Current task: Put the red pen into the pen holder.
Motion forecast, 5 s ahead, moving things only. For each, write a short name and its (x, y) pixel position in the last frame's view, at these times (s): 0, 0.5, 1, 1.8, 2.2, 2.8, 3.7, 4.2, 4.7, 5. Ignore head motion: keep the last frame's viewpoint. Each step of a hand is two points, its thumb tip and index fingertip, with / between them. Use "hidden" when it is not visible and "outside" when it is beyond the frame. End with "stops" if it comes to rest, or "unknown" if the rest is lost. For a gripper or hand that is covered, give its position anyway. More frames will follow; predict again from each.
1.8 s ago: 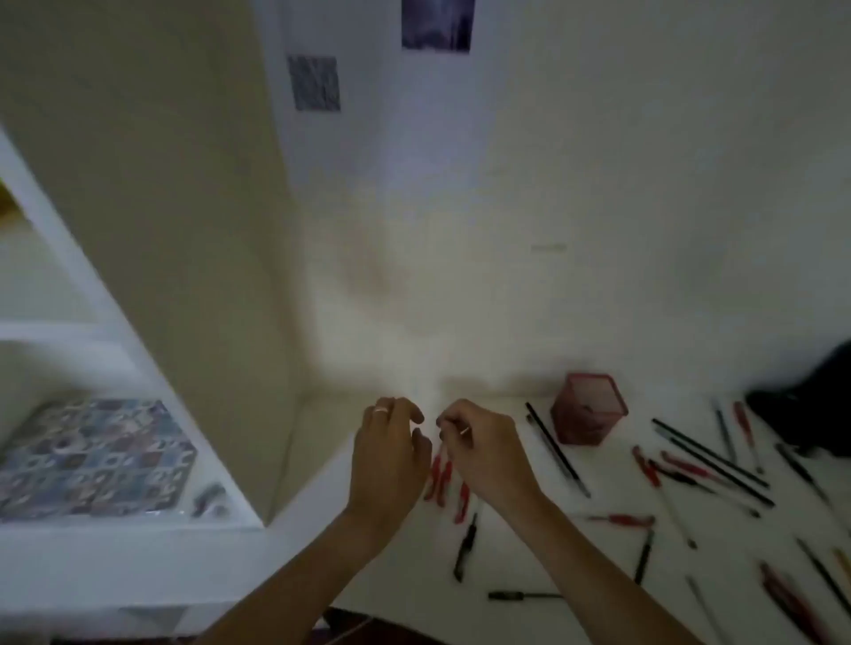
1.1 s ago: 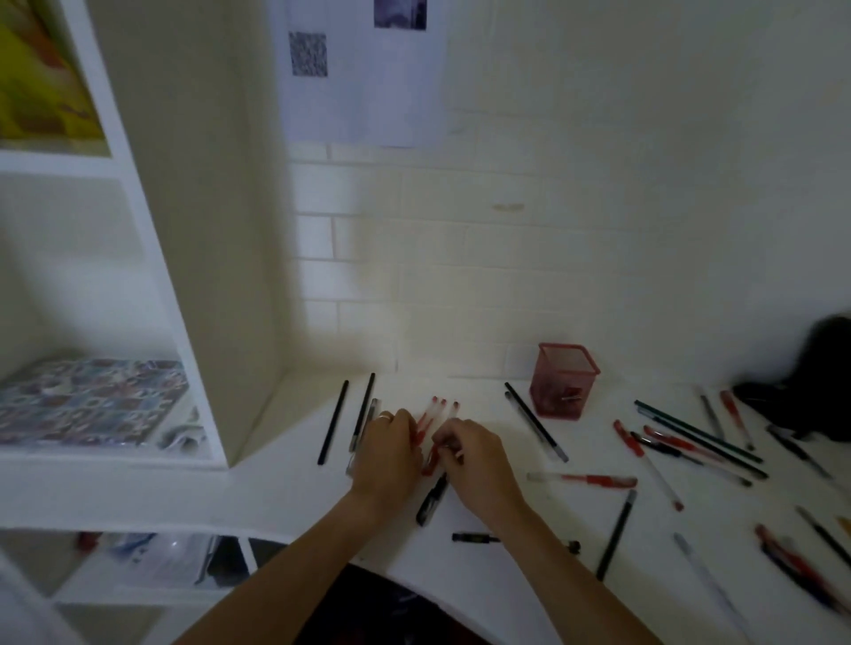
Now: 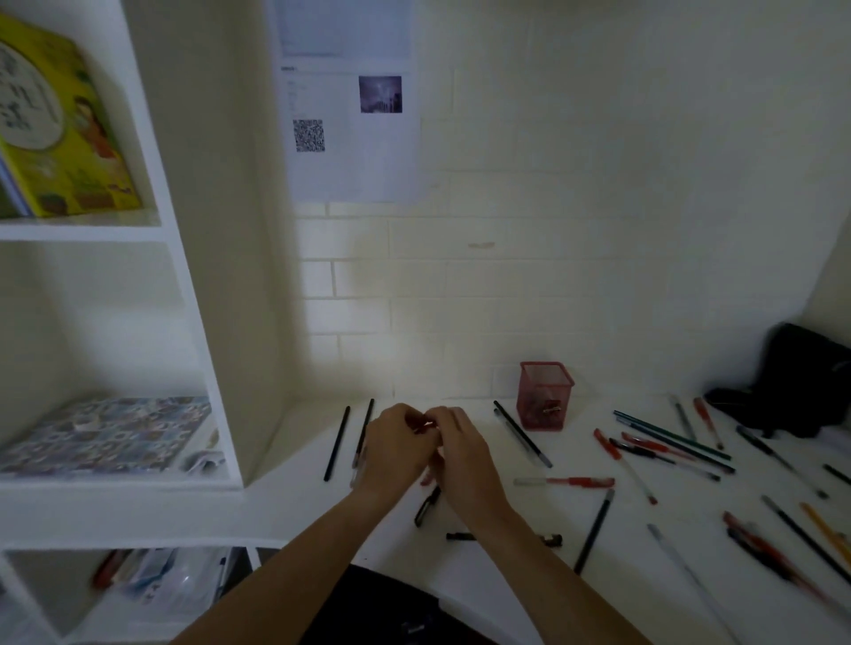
pair of red gel pens: (425, 426) (519, 372) (565, 361) (559, 383) stops
red gel pen: (428, 476) (428, 476) (428, 476) (451, 443) (461, 427) (480, 413) (541, 328) (556, 367) (551, 380) (551, 380)
clear gray gel pen: (365, 454) (365, 454) (365, 454) (365, 454) (365, 454) (365, 454) (365, 454) (365, 454) (365, 454) (395, 431)
left hand: (434, 429)/(429, 425) (514, 396)/(494, 380) (515, 428)/(520, 416) (461, 436)/(458, 415) (447, 444)/(447, 442) (474, 413)/(472, 411) (546, 332)/(543, 332) (551, 365)/(544, 367) (449, 405)/(437, 394) (380, 429)/(368, 416)
right hand: (435, 453)/(422, 424) (522, 369)/(520, 367) (563, 358)/(568, 368) (575, 379)/(592, 375) (492, 430)/(490, 430) (483, 432)/(473, 415) (562, 388)/(584, 381) (548, 399)/(564, 391) (562, 399)/(577, 391) (565, 402)/(577, 392)

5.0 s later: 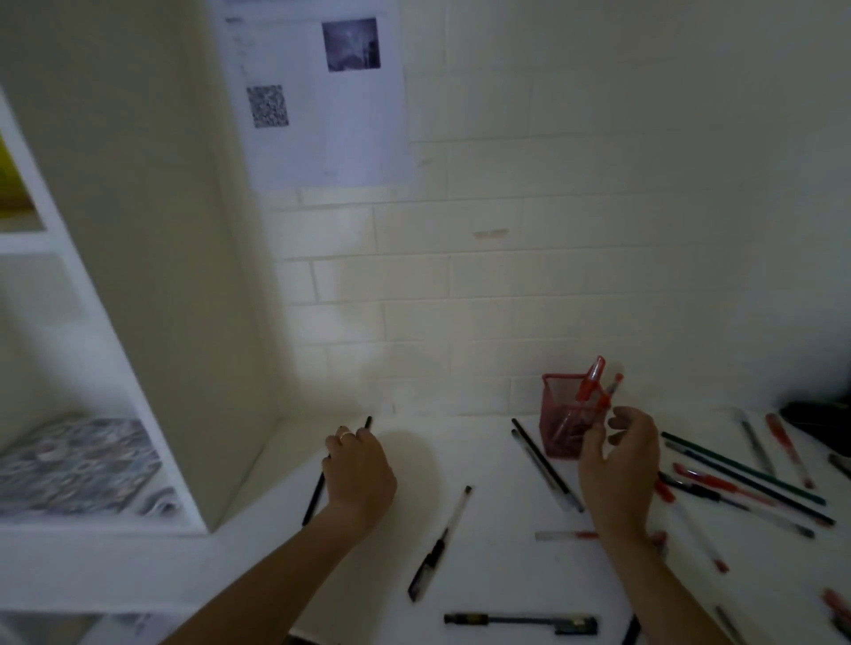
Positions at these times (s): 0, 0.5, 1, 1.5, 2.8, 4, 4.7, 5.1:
clear gray gel pen: (388, 464) (447, 419) (564, 335) (575, 369) (576, 389) (576, 389) hidden hidden
black gel pen: (440, 544) (440, 544) (440, 544) hidden (499, 523) (533, 363) (568, 361) (579, 373)
red gel pen: (589, 536) (589, 536) (589, 536) (589, 536) (591, 536) (700, 358) (598, 374) (595, 374)
left hand: (373, 458)/(360, 441) (448, 425)/(447, 421) (559, 317)/(556, 308) (571, 372)/(571, 363) (504, 528)/(494, 522) (558, 365)/(551, 354) (566, 380)/(552, 401) (556, 386)/(560, 387)
right hand: (600, 429)/(615, 415) (598, 430)/(605, 419) (596, 431)/(605, 413) (595, 430)/(603, 411) (589, 511)/(578, 508) (668, 358)/(653, 357) (596, 381)/(601, 378) (592, 385)/(611, 370)

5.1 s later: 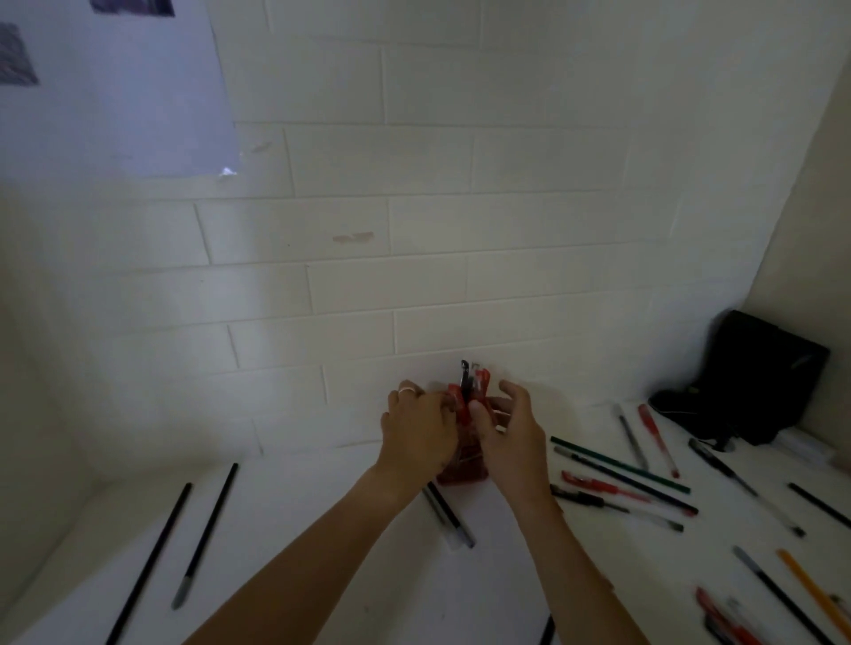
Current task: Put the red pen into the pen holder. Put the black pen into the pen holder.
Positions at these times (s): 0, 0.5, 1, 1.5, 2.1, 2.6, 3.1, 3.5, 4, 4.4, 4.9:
black pencil: (149, 564) (149, 564) (305, 529) (371, 552) (384, 502) (398, 480) (385, 536) (539, 384) (454, 384) (432, 374) (456, 396)
black pencil with silver end: (206, 536) (214, 501) (315, 521) (367, 533) (380, 478) (401, 469) (388, 533) (540, 378) (452, 374) (430, 368) (453, 382)
black pencil with silver end: (448, 511) (448, 511) (424, 487) (423, 525) (389, 484) (406, 474) (393, 533) (544, 397) (456, 379) (436, 375) (459, 395)
slim gray pen: (440, 516) (440, 516) (419, 498) (416, 521) (386, 463) (405, 463) (397, 534) (548, 409) (463, 387) (456, 378) (497, 371)
left hand: (442, 406)/(448, 405) (255, 512)/(220, 488) (277, 542)/(296, 523) (389, 530)/(385, 523) (388, 468)/(402, 469) (429, 488)/(450, 485) (410, 517)/(423, 521) (410, 410)/(416, 425) (455, 389)/(460, 364) (438, 362)/(446, 374) (455, 361)/(457, 390)
right hand: (477, 401)/(497, 382) (489, 395)/(481, 393) (429, 516)/(436, 510) (432, 537)/(443, 525) (403, 500)/(413, 513) (464, 465)/(445, 463) (422, 517)/(397, 484) (501, 391)/(502, 397) (457, 394)/(463, 403) (463, 388)/(462, 401) (493, 378)/(488, 392)

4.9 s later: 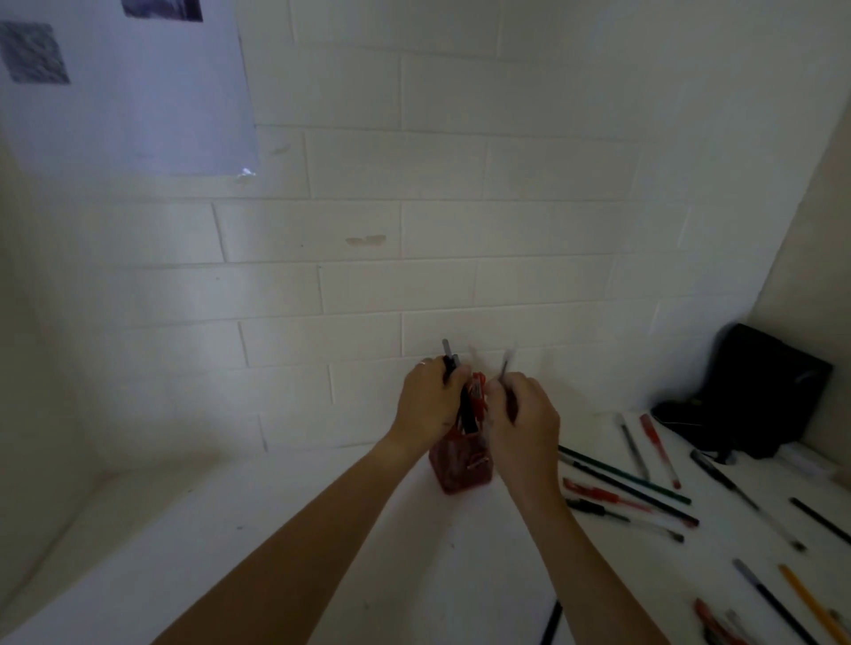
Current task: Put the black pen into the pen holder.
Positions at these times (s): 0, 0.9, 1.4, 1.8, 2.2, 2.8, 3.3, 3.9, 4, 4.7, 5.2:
black pencil with silver end: (459, 386) (463, 397) (466, 403) (466, 403) (466, 403) (466, 403) hidden hidden hidden hidden hidden
slim gray pen: (503, 376) (486, 409) hidden hidden hidden hidden hidden hidden hidden hidden hidden
black pen with yellow label: outside outside outside outside outside outside (475, 417) (424, 377) (426, 377) (442, 414) (442, 414)
black pencil with silver end: (552, 622) (552, 622) (552, 622) (552, 622) outside outside (506, 433) (469, 400) (465, 397) stops
red gel pen: (570, 542) (570, 542) (570, 542) (570, 542) (570, 542) (570, 542) (570, 542) (570, 542) (570, 542) (570, 542) (553, 543)
black gel pen: (621, 519) (621, 519) (621, 519) (621, 519) (621, 519) (621, 519) (621, 519) (621, 519) (621, 519) (621, 519) (591, 539)
left hand: (461, 365)/(462, 393) (458, 363)/(449, 347) (454, 589)/(457, 574) outside outside (519, 627)/(517, 629) (491, 405)/(497, 397) (429, 363)/(434, 369) (430, 362)/(433, 378) (434, 463)/(428, 421) (531, 512)/(525, 485)
right hand: (499, 383)/(493, 397) (482, 412)/(486, 406) (479, 501)/(476, 507) (499, 568)/(497, 577) (519, 631)/(521, 605) outside/(526, 618) (513, 444)/(520, 431) (473, 421)/(473, 411) (470, 423)/(469, 413) (564, 498)/(573, 488) (570, 523)/(567, 544)

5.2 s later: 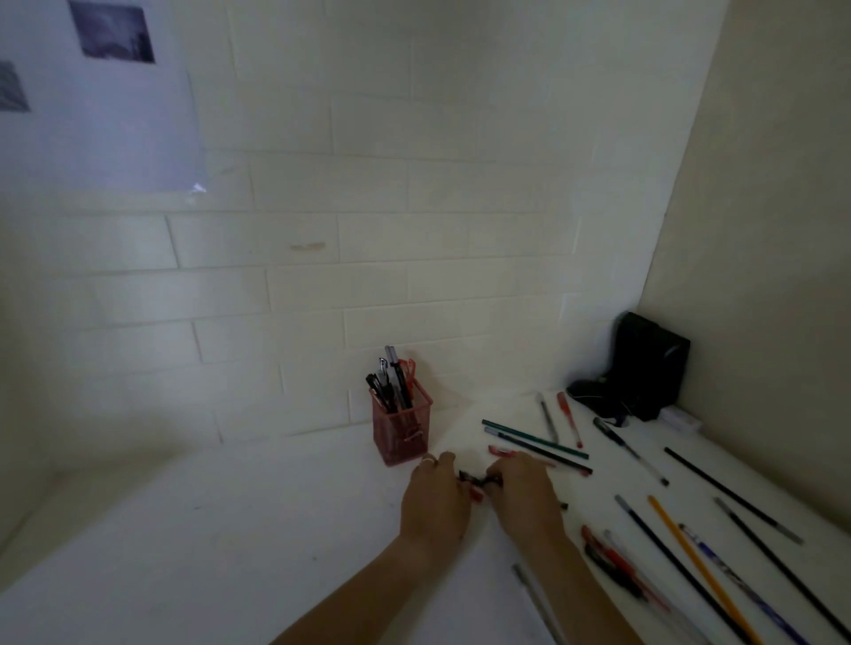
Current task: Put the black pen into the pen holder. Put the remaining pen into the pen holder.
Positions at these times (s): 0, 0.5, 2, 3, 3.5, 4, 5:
red gel pen: (475, 495) hidden (377, 353) (371, 391) stops
black gel pen: (505, 488) (489, 444) (416, 389) hidden hidden hidden hidden
clear white pen: (541, 608) (541, 608) (541, 608) (541, 608) outside (539, 639) (451, 458)
red gel pen: outside outside outside outside outside outside (477, 443)
left hand: (457, 471)/(454, 452) (472, 471)/(442, 456) (375, 347)/(379, 337) (472, 611)/(482, 607) (490, 637)/(500, 637) (538, 630)/(512, 608) (457, 461)/(445, 469)
right hand: (491, 480)/(487, 495) (486, 446)/(489, 449) (420, 396)/(421, 389) (477, 468)/(468, 473) (538, 548)/(532, 557) outside (477, 441)/(478, 444)

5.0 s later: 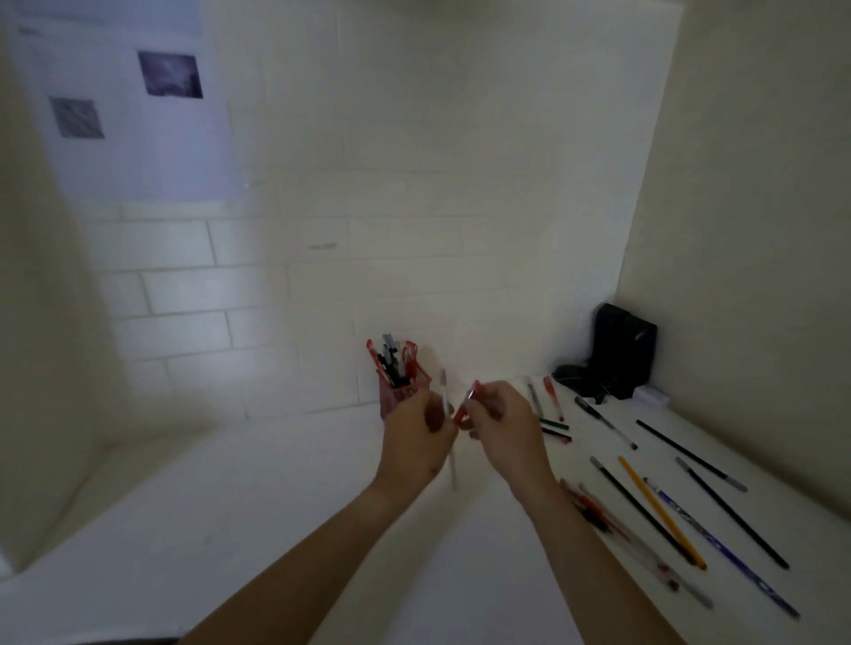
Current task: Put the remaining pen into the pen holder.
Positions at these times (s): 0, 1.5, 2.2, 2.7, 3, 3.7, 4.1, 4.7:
clear white pen: (448, 428) (392, 345) hidden hidden hidden hidden hidden hidden
red gel pen: (468, 403) (422, 360) (422, 360) hidden hidden hidden hidden hidden
red gel pen: hidden (498, 432) (444, 403) (439, 317) (434, 331) (423, 374) hidden hidden
dark pencil with silver end: hidden (511, 439) (442, 411) (379, 317) (400, 334) hidden hidden hidden
green pencil: (548, 423) (548, 423) (548, 423) (548, 423) (548, 423) (548, 423) (520, 411) (502, 392)
left hand: (452, 418)/(442, 424) (410, 370)/(414, 346) (376, 356)/(385, 353) (369, 298)/(375, 301) (401, 312)/(398, 311) (412, 335)/(412, 330) (414, 335)/(418, 321) (493, 397)/(497, 410)
right hand: (468, 401)/(469, 403) (497, 431)/(499, 430) (428, 381)/(423, 381) (442, 316)/(441, 313) (439, 332)/(437, 327) (420, 376)/(416, 377) (519, 412)/(517, 407) (508, 402)/(506, 403)

